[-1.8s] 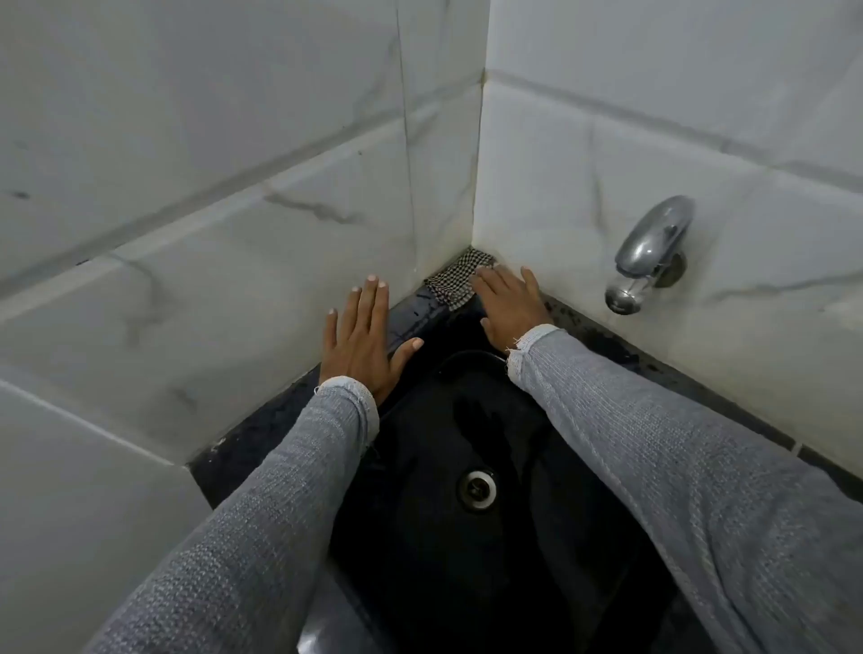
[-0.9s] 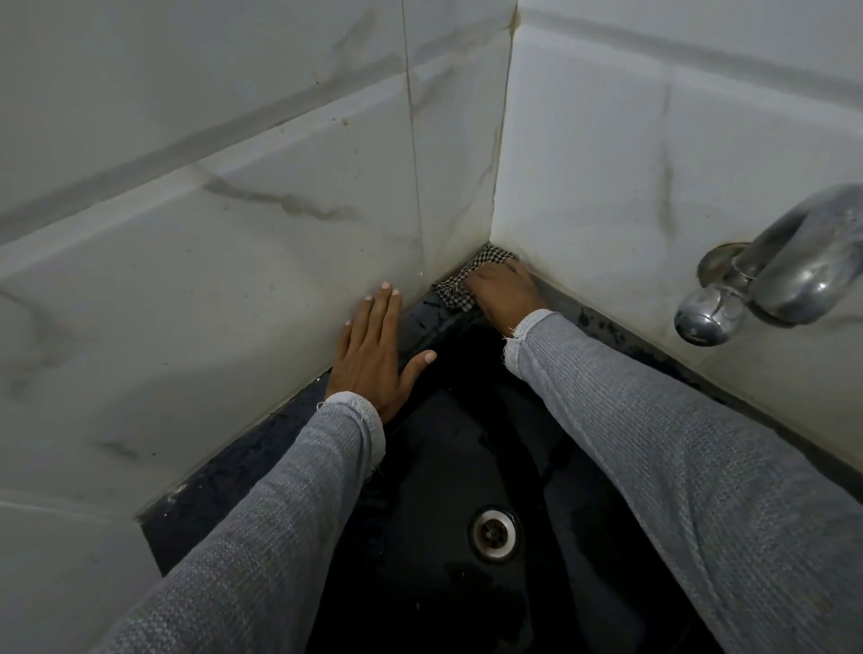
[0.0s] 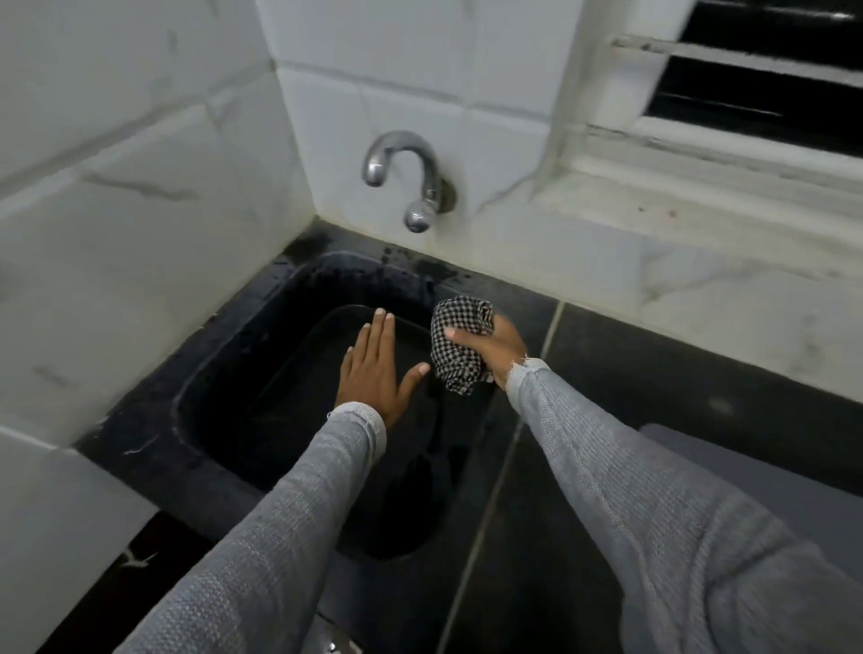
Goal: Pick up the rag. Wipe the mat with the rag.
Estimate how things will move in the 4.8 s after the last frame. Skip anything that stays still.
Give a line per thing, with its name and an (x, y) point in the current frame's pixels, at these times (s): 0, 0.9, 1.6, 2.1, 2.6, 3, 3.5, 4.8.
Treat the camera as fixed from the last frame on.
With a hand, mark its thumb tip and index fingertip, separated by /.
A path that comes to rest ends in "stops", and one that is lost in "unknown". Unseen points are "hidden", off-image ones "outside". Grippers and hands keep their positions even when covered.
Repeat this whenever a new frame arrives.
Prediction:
black-and-white checkered rag: (461, 344) outside outside outside outside outside outside outside
left hand: (425, 362)/(388, 316) outside outside outside/(857, 594) stops
right hand: (444, 330)/(459, 315) outside outside outside outside outside outside outside/(828, 512)

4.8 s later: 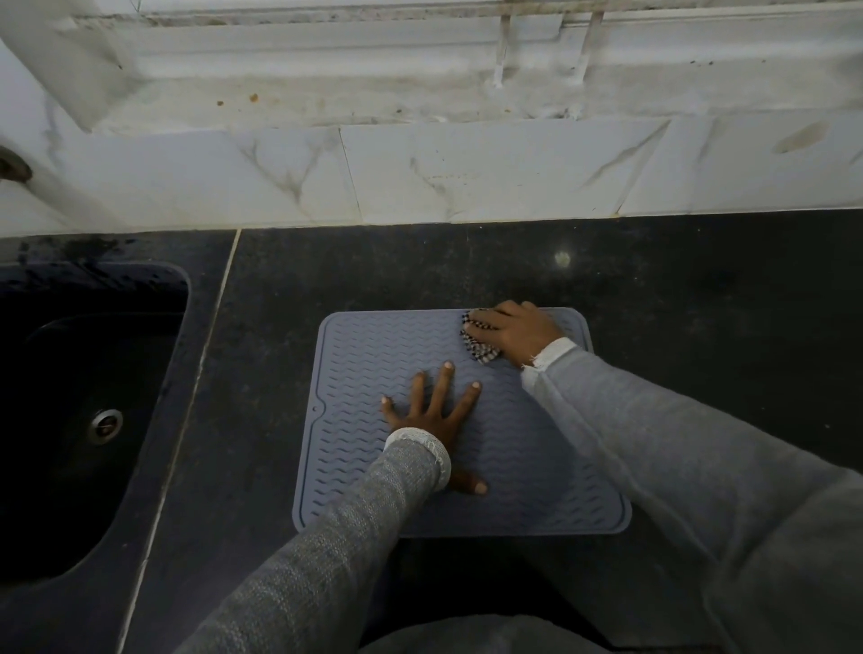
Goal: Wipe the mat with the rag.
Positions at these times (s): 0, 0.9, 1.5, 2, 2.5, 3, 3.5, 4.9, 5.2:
black-and-white checkered rag: (487, 336) (496, 327) (470, 328) (467, 331) (486, 336) (487, 341) (482, 339) (413, 340) (461, 340)
left hand: (482, 488)/(475, 380) (481, 488)/(476, 381) (483, 488)/(476, 381) (484, 488)/(476, 381) (483, 488)/(476, 380) (483, 488)/(476, 380) (448, 488)/(447, 380) stops
right hand: (498, 353)/(466, 326) (503, 341)/(472, 313) (478, 337)/(453, 313) (473, 335)/(446, 317) (491, 338)/(461, 320) (497, 356)/(466, 327) (492, 353)/(462, 327) (422, 350)/(393, 324) (474, 355)/(441, 325)

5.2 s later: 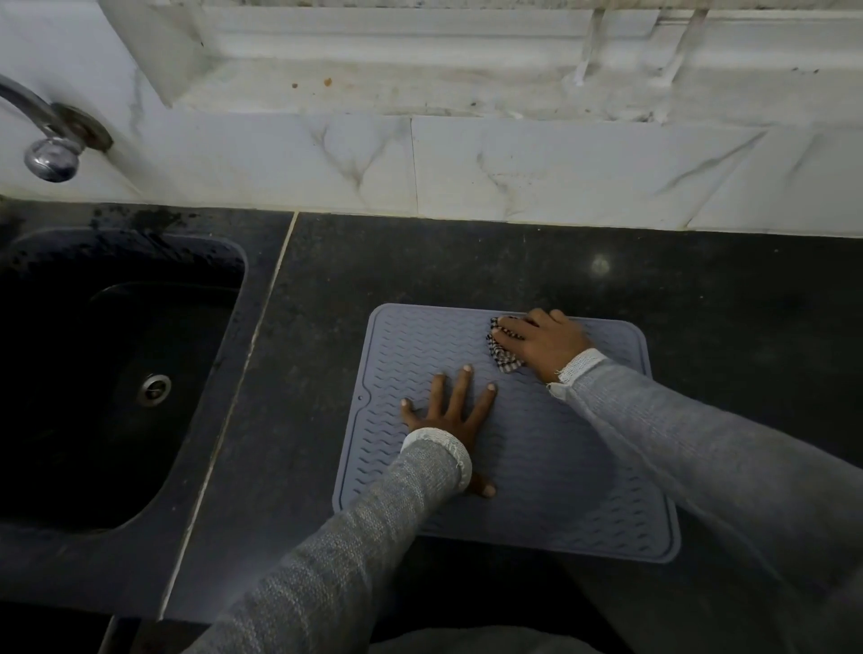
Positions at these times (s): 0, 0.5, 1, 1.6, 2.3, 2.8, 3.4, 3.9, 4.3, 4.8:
black-and-white checkered rag: (511, 344) (475, 330) (492, 339) (470, 333) (428, 329) (429, 330) (412, 336) (398, 325) (436, 334) (433, 340)
left hand: (489, 493)/(492, 383) (469, 495)/(475, 389) stops
right hand: (524, 360)/(492, 327) (484, 337)/(462, 308) (501, 347)/(478, 323) (475, 341)/(451, 318) (432, 340)/(412, 312) (443, 344)/(408, 315) (428, 348)/(395, 315) (412, 338)/(380, 310) (442, 340)/(415, 321) (438, 343)/(416, 324)

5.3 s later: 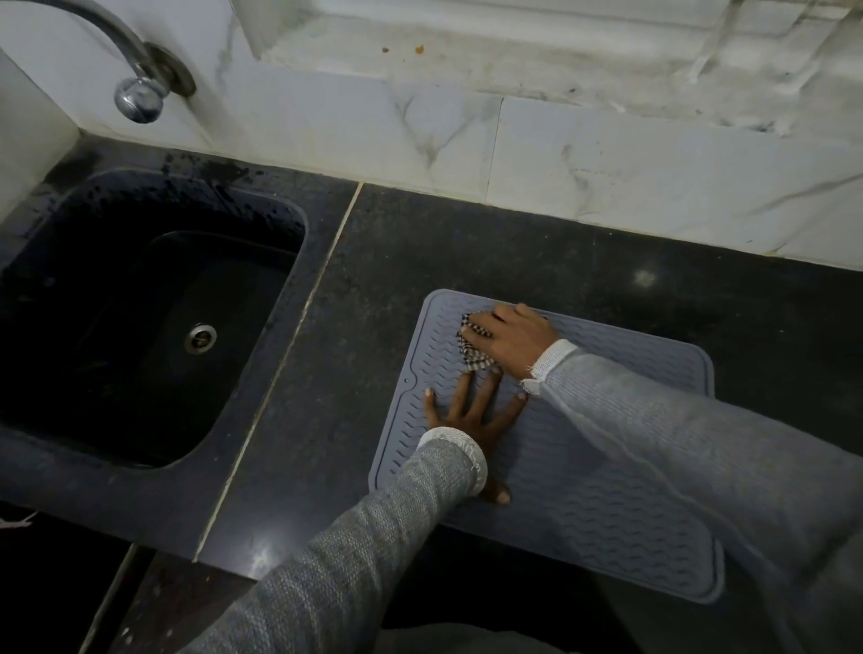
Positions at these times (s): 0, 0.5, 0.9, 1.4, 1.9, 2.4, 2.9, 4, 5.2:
black-and-white checkered rag: (480, 341) (475, 339) (444, 349) (445, 351) (475, 346) (505, 352) (546, 370) (574, 382) (577, 382)
left hand: (506, 497)/(522, 389) (505, 499)/(528, 411) (505, 499)/(523, 416) (506, 499)/(523, 416) (504, 499)/(528, 412) stops
right hand: (490, 355)/(461, 323) (486, 361)/(460, 322) (456, 363)/(426, 332) (449, 359)/(431, 331) (463, 342)/(461, 321) (496, 350)/(489, 326) (541, 373)/(526, 346) (572, 391)/(552, 360) (589, 394)/(560, 360)

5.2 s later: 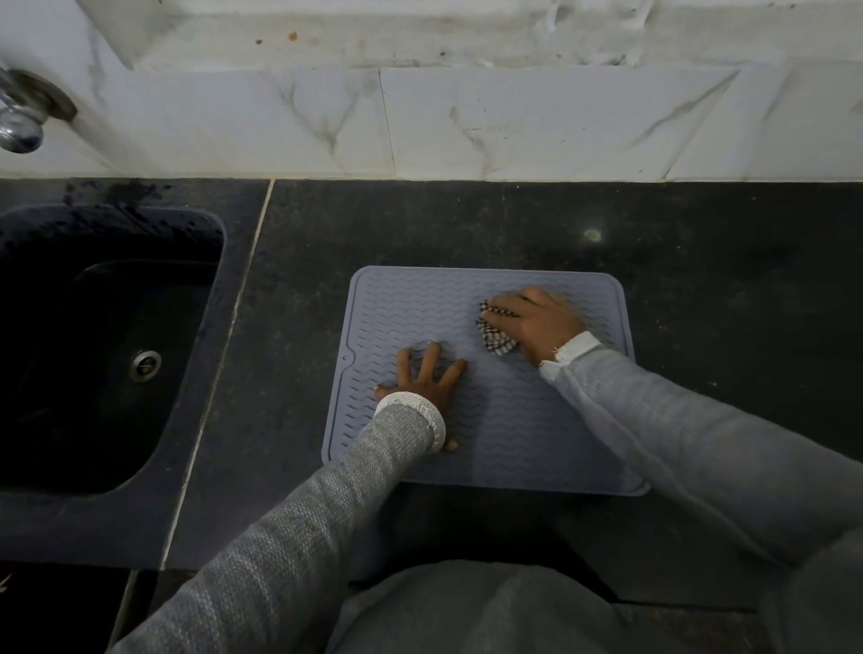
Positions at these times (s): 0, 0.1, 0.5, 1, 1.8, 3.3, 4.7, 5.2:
black-and-white checkered rag: (502, 328) (494, 333) (549, 338) (541, 333) (534, 338) (616, 341) (556, 352) (568, 351)
left hand: (452, 448)/(461, 359) (451, 448)/(460, 359) (452, 447)/(461, 360) (494, 438)/(500, 352) stops
right hand: (513, 336)/(483, 310) (501, 340)/(474, 316) (565, 351)/(530, 323) (552, 344)/(521, 316) (543, 350)/(518, 320) (633, 374)/(608, 339) (577, 383)/(549, 352) (585, 383)/(558, 352)

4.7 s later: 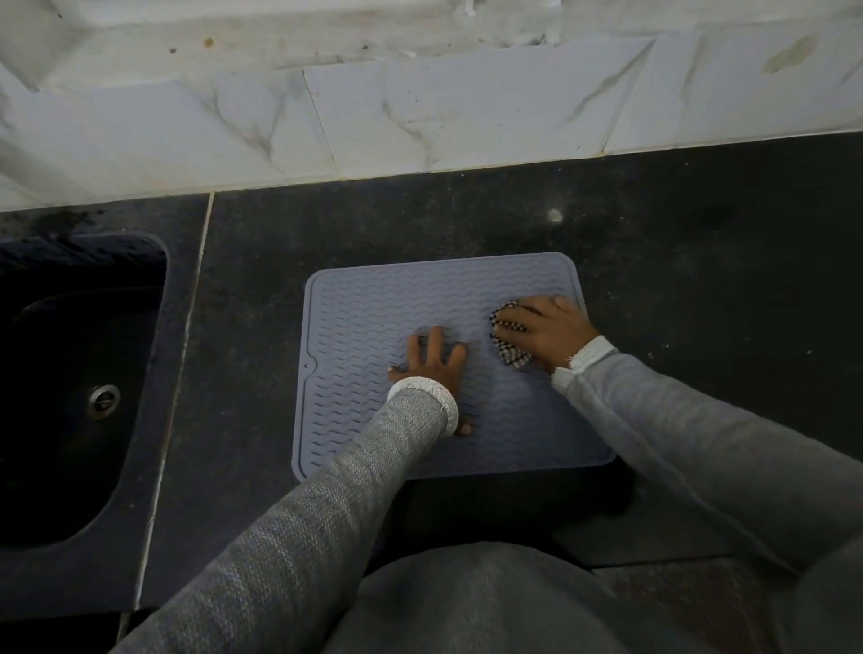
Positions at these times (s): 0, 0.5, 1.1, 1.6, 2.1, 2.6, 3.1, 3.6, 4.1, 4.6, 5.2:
black-and-white checkered rag: (514, 334) (525, 332) (500, 340) (491, 333) (534, 340) (494, 333) (507, 340) (521, 335) (461, 335) (444, 341) (452, 342)
left hand: (465, 431)/(461, 344) (464, 431)/(460, 344) (466, 432)/(460, 344) (464, 432)/(459, 345) (465, 430)/(461, 342) (447, 436)/(434, 359) stops
right hand: (538, 361)/(507, 335) (545, 361)/(515, 334) (522, 369)/(493, 342) (510, 363)/(484, 337) (549, 386)/(524, 346) (513, 349)/(481, 325) (512, 348)/(485, 327) (537, 365)/(507, 331) (467, 344)/(438, 319) (451, 348)/(424, 326) (461, 355)/(433, 327)

